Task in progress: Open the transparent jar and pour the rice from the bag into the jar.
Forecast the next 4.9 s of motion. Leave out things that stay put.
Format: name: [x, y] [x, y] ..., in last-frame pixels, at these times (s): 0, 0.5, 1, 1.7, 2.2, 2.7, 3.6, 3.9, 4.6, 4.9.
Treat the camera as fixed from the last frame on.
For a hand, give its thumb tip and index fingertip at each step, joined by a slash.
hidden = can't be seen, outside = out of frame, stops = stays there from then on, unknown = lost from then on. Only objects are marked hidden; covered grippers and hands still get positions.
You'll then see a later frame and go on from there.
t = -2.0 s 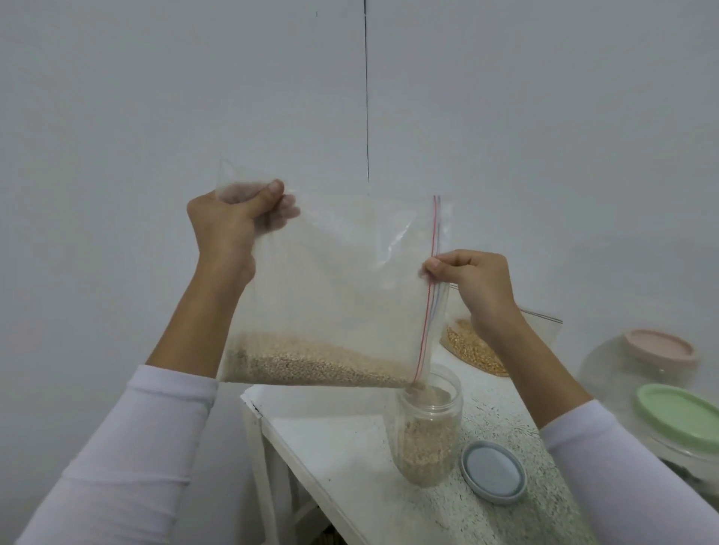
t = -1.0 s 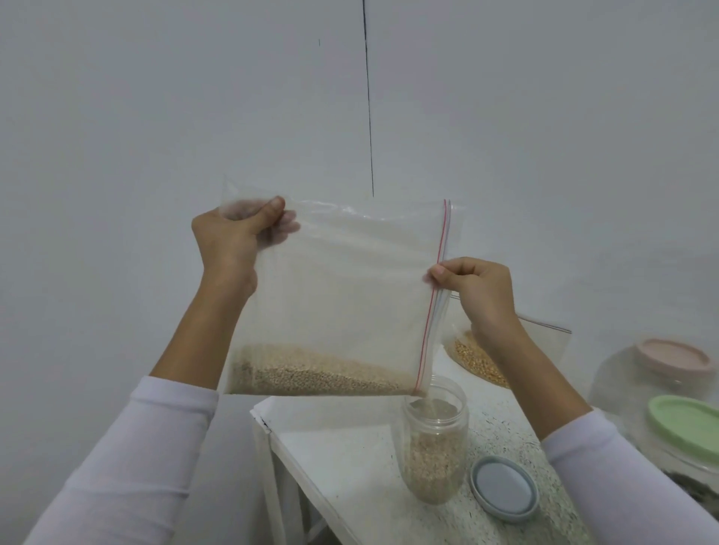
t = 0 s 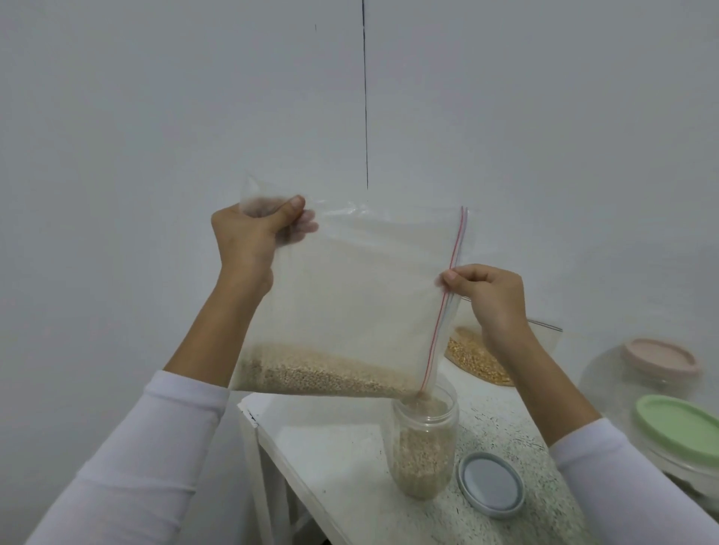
clear zip-top plastic bag with red and blue seal: [349, 296] [351, 293] [342, 294] [331, 293] [338, 295] [344, 295] [340, 289] [346, 287] stops
left hand: [303, 199]/[301, 205] [305, 196]/[302, 202] [289, 192]/[286, 196] [282, 193]/[278, 198] [292, 198]/[290, 204] [299, 198]/[296, 204] [300, 187]/[296, 194] [303, 189]/[298, 195] [299, 186]/[294, 192] [302, 182]/[298, 186]
right hand: [443, 275]/[440, 278] [444, 272]/[443, 275] [438, 267]/[437, 269] [431, 268]/[427, 271] [436, 274]/[432, 278] [439, 275]/[434, 278] [440, 272]/[436, 275] [444, 270]/[440, 273] stops

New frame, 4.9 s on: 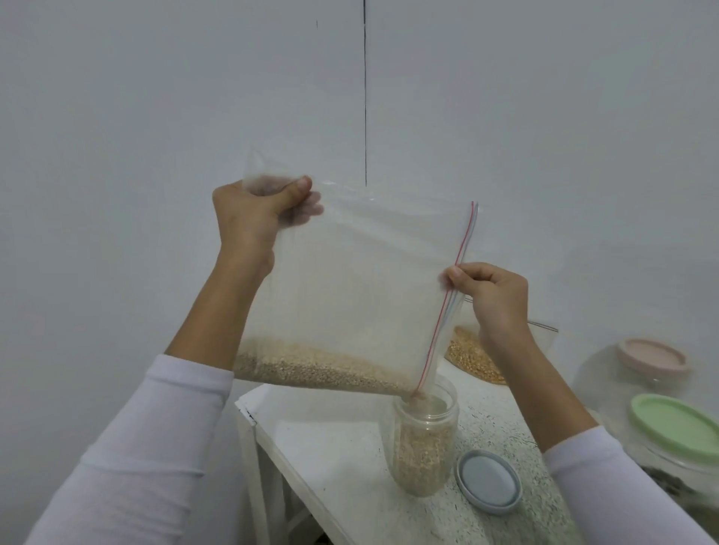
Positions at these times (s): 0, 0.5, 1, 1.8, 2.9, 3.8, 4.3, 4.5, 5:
left hand: [309, 180]/[305, 185] [312, 183]/[308, 187] [321, 185]/[317, 189] [320, 185]/[316, 191] [337, 177]/[330, 181] [331, 177]/[326, 183] [332, 178]/[324, 182] [326, 178]/[319, 182] [326, 180]/[320, 186]

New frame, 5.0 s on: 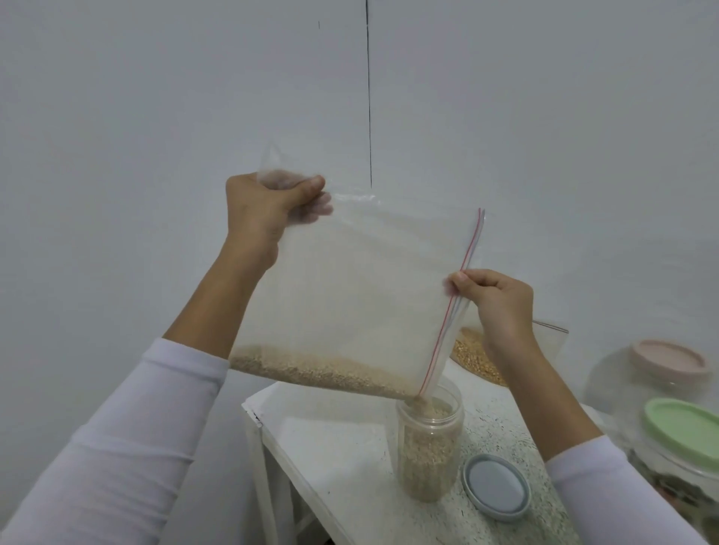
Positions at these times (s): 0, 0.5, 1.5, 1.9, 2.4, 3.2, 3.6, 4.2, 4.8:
left hand: [323, 182]/[317, 188] [318, 180]/[312, 186] [321, 182]/[315, 188] [332, 183]/[327, 189] [338, 179]/[332, 185] [341, 178]/[336, 182] [329, 175]/[323, 182] [322, 176]/[315, 182] [324, 179]/[318, 183]

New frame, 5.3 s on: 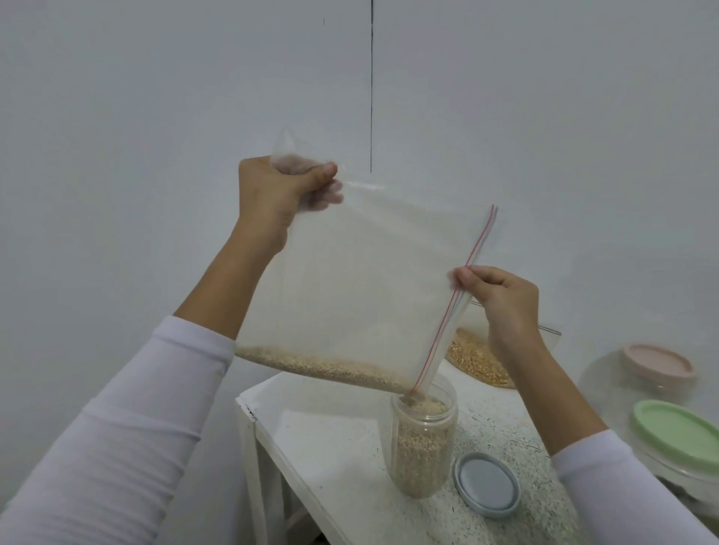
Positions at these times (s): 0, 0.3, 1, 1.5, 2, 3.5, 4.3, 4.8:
clear zip-top plastic bag with red and blue seal: [361, 276] [365, 275] [368, 271] [368, 274] [374, 277] [380, 272] [380, 274] [385, 270]
left hand: [338, 169]/[330, 175] [349, 166]/[342, 172] [354, 164]/[347, 168] [354, 167]/[347, 173] [361, 168]/[356, 172] [373, 157]/[365, 162] [374, 164]/[366, 170] [380, 160]/[372, 166]
right hand: [456, 271]/[455, 271] [457, 275]/[458, 273] [460, 272]/[458, 272] [459, 273]/[458, 274] [466, 281]/[463, 282] [474, 281]/[471, 281] [472, 284]/[471, 285] [470, 285]/[469, 284]

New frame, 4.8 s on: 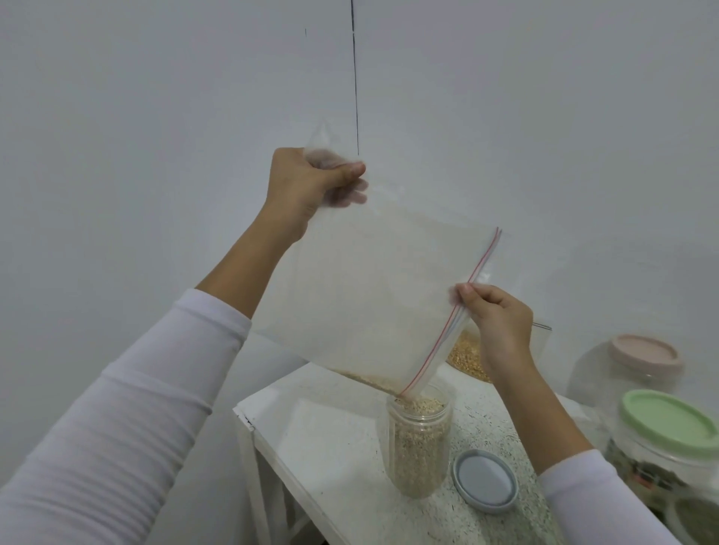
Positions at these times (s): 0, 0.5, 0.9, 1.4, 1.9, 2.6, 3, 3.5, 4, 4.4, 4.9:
clear zip-top plastic bag with red and blue seal: [374, 276] [374, 281] [381, 286] [380, 287] [386, 279] [386, 281] [395, 273] [412, 271] [418, 275] [420, 296] [425, 295]
left hand: [364, 169]/[356, 175] [351, 184]/[346, 172] [305, 300]/[315, 269] [291, 334]/[294, 325] [287, 296]/[278, 307] [344, 350]/[358, 353] [351, 335]/[355, 348] [352, 323]/[360, 336] [354, 314]/[365, 326] [379, 360]/[381, 347] [397, 353]/[386, 349]
right hand: [458, 287]/[457, 286] [454, 294]/[461, 289] [451, 298]/[458, 293] [455, 298]/[462, 293] [461, 299]/[468, 294] [463, 298]/[468, 294] [472, 300]/[481, 297] [484, 303]/[492, 300] [489, 305]/[497, 302] [481, 312]/[488, 308] [487, 301]/[493, 296]

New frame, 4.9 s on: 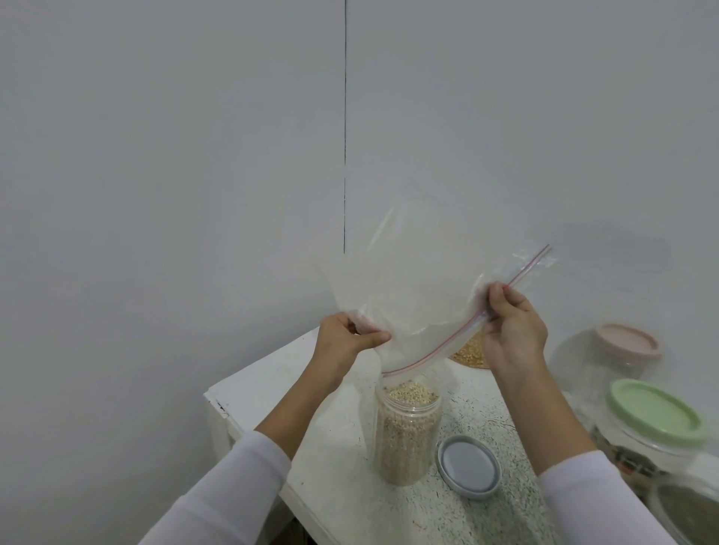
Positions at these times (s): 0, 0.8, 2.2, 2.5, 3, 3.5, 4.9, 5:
clear zip-top plastic bag with red and blue seal: [421, 279] [420, 295] [537, 304] outside outside outside outside outside
left hand: [388, 340]/[377, 336] [356, 314]/[339, 284] [415, 225]/[419, 256] [629, 298]/[632, 336] outside outside outside outside
right hand: [486, 287]/[494, 282] [484, 281]/[517, 281] outside outside outside outside outside outside

